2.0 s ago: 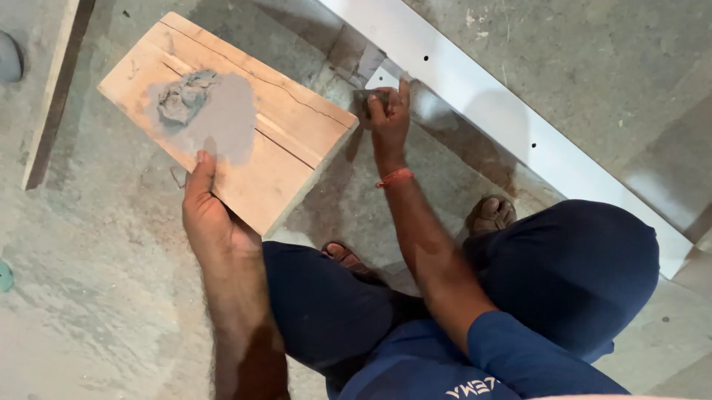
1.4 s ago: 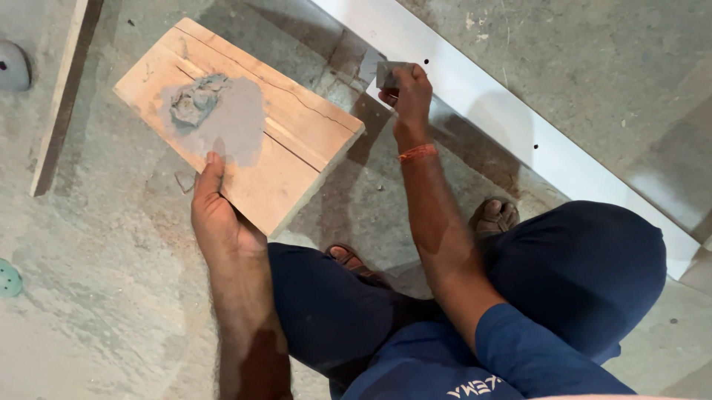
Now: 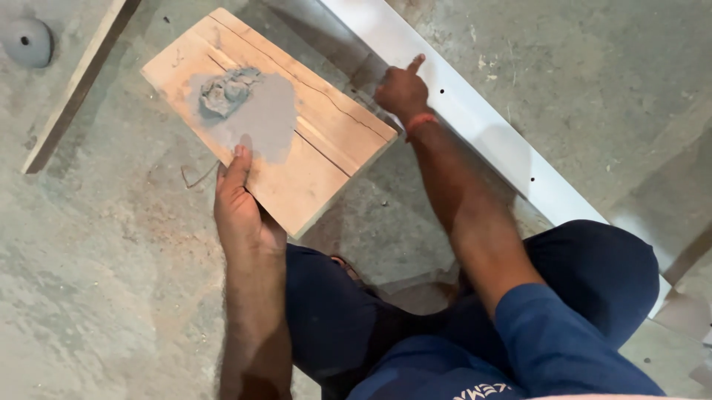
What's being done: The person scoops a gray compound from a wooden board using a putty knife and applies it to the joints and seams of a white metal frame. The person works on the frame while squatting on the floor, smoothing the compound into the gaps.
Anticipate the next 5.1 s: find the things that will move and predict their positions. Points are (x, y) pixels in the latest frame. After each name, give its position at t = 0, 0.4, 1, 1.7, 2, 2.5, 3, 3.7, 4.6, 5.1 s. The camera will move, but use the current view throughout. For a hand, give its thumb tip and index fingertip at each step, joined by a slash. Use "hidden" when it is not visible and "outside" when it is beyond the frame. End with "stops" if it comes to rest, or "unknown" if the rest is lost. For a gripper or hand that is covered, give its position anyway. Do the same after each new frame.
wooden board with gray putty: (268, 120) (254, 122) (234, 121) (192, 67) (173, 109) (82, 76) (26, 69) outside outside outside
small metal putty knife blade: (379, 89) (382, 95) outside outside outside (43, 29) (86, 99) outside outside outside
left hand: (243, 150)/(241, 132) (234, 150)/(229, 129) (234, 155)/(227, 137) (209, 105)/(204, 95) (193, 156)/(190, 151) (107, 141)/(112, 126) (60, 126)/(64, 119) (3, 21)/(6, 19) outside outside
right hand: (384, 87)/(387, 78) (393, 98)/(396, 95) outside outside outside (54, 24)/(29, 17) (96, 76)/(75, 92) outside outside outside

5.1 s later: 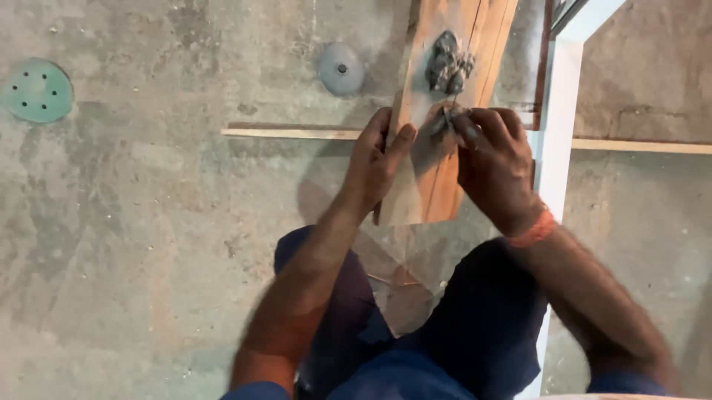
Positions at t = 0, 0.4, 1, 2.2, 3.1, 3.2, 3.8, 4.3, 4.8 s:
wooden board with gray putty: (447, 91) (402, 82) (404, 76) (421, 86) (398, 88) (402, 86) (405, 88) (393, 89) (373, 89)
small metal putty knife blade: (449, 124) (437, 87) (432, 72) (433, 92) (403, 171) (444, 151) (402, 166) (394, 154) (614, 113)
left hand: (410, 126)/(412, 120) (368, 117)/(373, 110) (364, 119)/(371, 104) (376, 127)/(386, 114) (360, 123)/(366, 95) (362, 122)/(368, 95) (368, 123)/(374, 117) (361, 120)/(368, 115) (345, 109)/(350, 101)
right hand: (471, 133)/(457, 117) (459, 115)/(443, 108) (461, 82)/(446, 65) (453, 92)/(444, 88) (435, 192)/(406, 174) (457, 155)/(437, 152) (431, 158)/(409, 156) (425, 150)/(402, 149) (621, 120)/(617, 115)

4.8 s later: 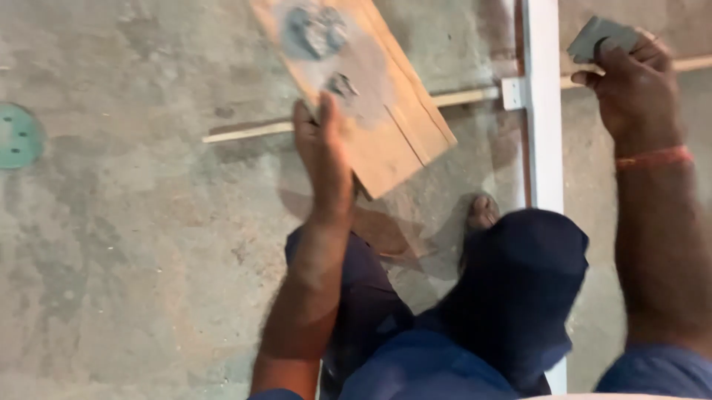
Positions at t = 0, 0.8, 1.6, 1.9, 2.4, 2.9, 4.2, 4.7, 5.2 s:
wooden board with gray putty: (347, 69) (324, 119) (319, 121) (324, 119) (325, 118) (322, 117) (327, 118) stops
small metal putty knife blade: (599, 41) (548, 83) (542, 97) (545, 67) (540, 97) (544, 97) (546, 102) (547, 82) (542, 82)
left hand: (323, 96)/(326, 87) (311, 144)/(306, 115) (305, 132)/(300, 118) (310, 131)/(305, 117) (310, 128)/(309, 114) (308, 130)/(309, 117) (311, 133)/(310, 118) stops
right hand: (606, 46)/(602, 42) (561, 92)/(552, 85) (547, 112)/(539, 104) (553, 74)/(545, 67) (551, 101)/(541, 99) (552, 102)/(544, 100) (552, 106)/(547, 101) (554, 88)/(548, 82) (552, 96)/(552, 86)

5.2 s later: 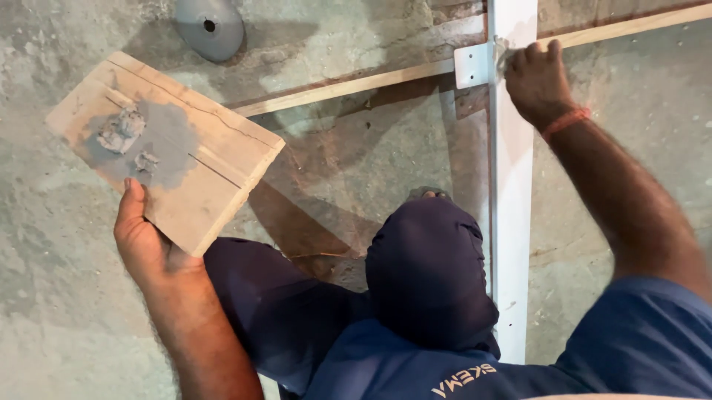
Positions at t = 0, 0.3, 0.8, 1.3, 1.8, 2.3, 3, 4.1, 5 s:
wooden board with gray putty: (166, 151) (168, 148) (168, 148) (165, 145) (162, 154) (166, 150) (169, 144) (188, 133) (192, 121)
small metal putty knife blade: (508, 56) (516, 74) (514, 30) (502, 94) (501, 33) (496, 41) hidden hidden (507, 59)
left hand: (129, 180)/(147, 150) (132, 177)/(149, 148) (132, 175)/(149, 148) (132, 174)/(147, 145) (127, 182)/(143, 155) (129, 181)/(146, 153) (133, 176)/(149, 147) (157, 162)/(163, 139) (169, 161)/(170, 138)
right hand: (518, 76)/(520, 61) (522, 78)/(515, 70) (526, 36)/(517, 31) (513, 97)/(503, 95) (513, 37)/(506, 31) (507, 64)/(513, 54) (521, 64)/(484, 30) (521, 48)/(495, 34) (532, 65)/(515, 49)

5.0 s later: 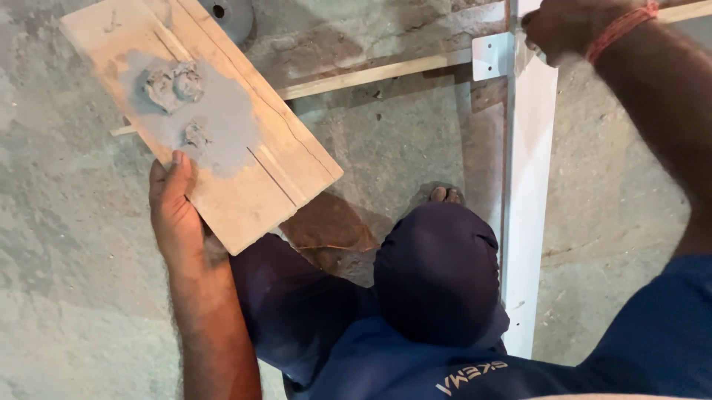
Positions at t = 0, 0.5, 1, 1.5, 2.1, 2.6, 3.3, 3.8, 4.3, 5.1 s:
wooden board with gray putty: (202, 113) (205, 121) (204, 126) (193, 135) (204, 142) (207, 138) (218, 136) (209, 136) (207, 137) (244, 82)
small metal putty knife blade: (532, 47) (542, 96) (540, 89) (538, 83) (501, 87) (523, 75) (475, 137) (503, 77) (489, 120) (469, 86)
left hand: (179, 154)/(180, 131) (179, 159)/(183, 136) (174, 166)/(176, 142) (163, 175)/(164, 151) (174, 174)/(181, 145) (176, 168)/(185, 139) (185, 165)/(194, 139) (177, 166)/(183, 140) (174, 167)/(179, 138) (214, 114)/(217, 103)
right hand: (559, 53)/(542, 35) (562, 94)/(531, 90) (554, 88)/(537, 84) (552, 91)/(534, 83) (504, 94)/(506, 88) (523, 80)/(515, 79) (477, 144)/(475, 136) (500, 87)/(507, 75) (484, 127)/(483, 119) (464, 99)/(458, 86)

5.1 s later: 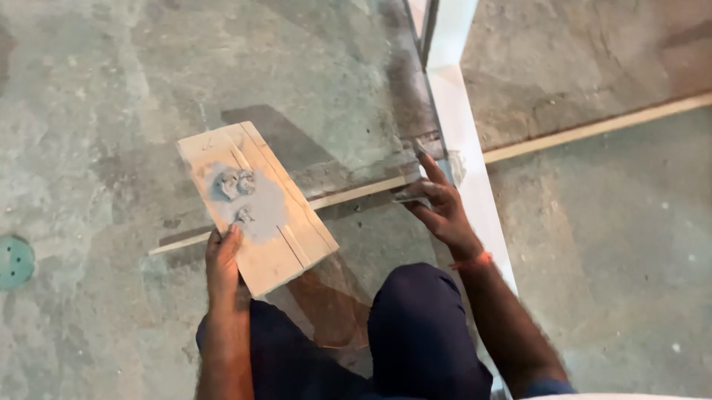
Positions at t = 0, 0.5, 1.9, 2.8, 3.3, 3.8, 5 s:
wooden board with gray putty: (257, 207) (240, 226) (224, 231) (229, 236) (218, 236) (220, 238) (217, 248)
small metal putty knife blade: (409, 198) (430, 103) (406, 82) (424, 89) (412, 87) (401, 89) (399, 93)
left hand: (233, 229)/(237, 222) (216, 243)/(221, 232) (200, 246)/(201, 237) (205, 251)/(205, 243) (197, 253)/(201, 244) (197, 252)/(201, 242) (191, 263)/(197, 253)
right hand: (409, 206)/(401, 198) (431, 103)/(435, 84) (406, 85)/(405, 80) (443, 91)/(439, 85) (416, 85)/(415, 79) (404, 92)/(407, 82) (402, 94)/(400, 89)

